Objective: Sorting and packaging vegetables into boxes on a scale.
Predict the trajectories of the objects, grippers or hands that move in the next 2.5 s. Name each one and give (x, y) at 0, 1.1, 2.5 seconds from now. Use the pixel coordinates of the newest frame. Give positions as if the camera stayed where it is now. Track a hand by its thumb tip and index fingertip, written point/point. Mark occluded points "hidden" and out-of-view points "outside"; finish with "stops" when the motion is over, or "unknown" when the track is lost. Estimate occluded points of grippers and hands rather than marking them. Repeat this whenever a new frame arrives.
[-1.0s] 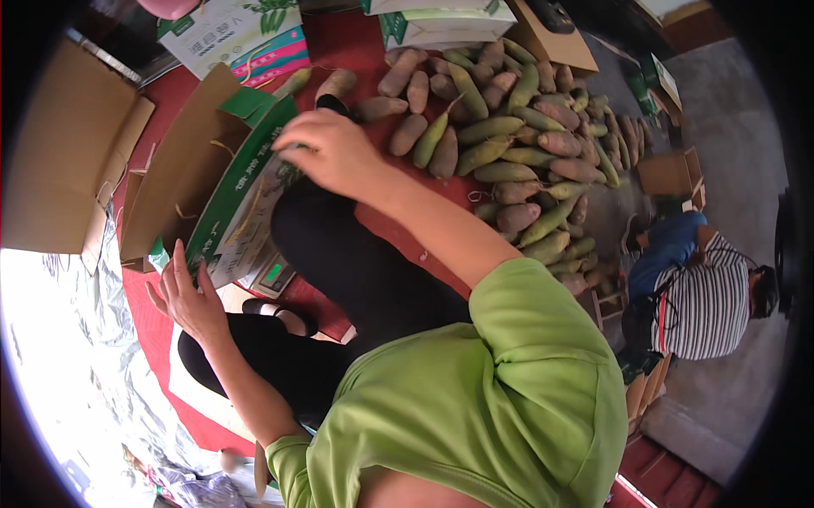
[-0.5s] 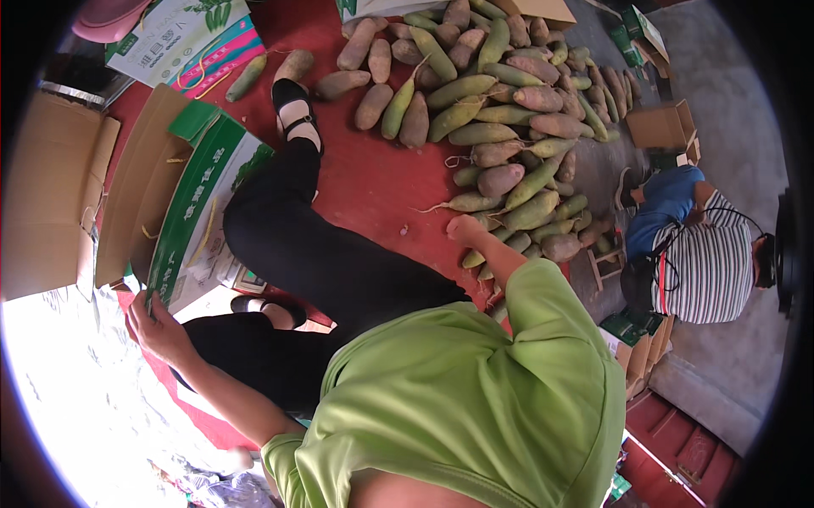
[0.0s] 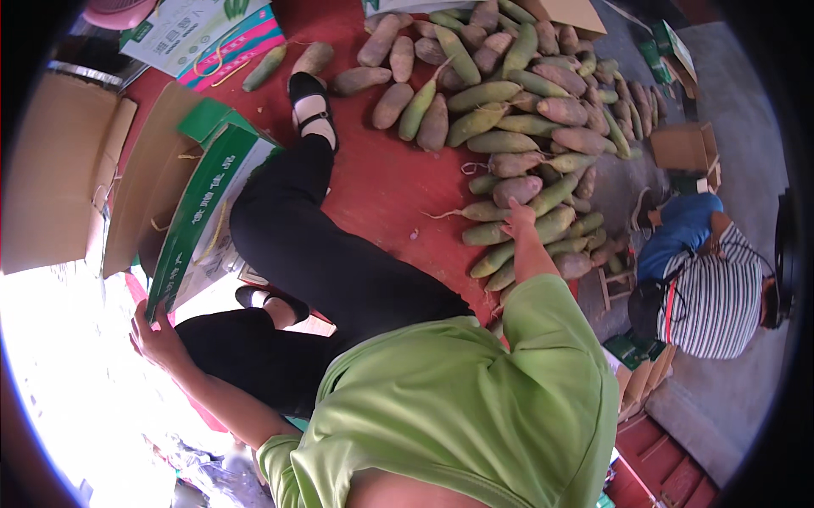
reddish sweet potato: (516, 190) (479, 220) (192, 225)
left hand: (156, 305)/(143, 302) (196, 276)/(196, 265) (193, 279)/(194, 274)
right hand: (505, 197)/(508, 202) (499, 207)/(503, 209) (246, 190)/(229, 183)

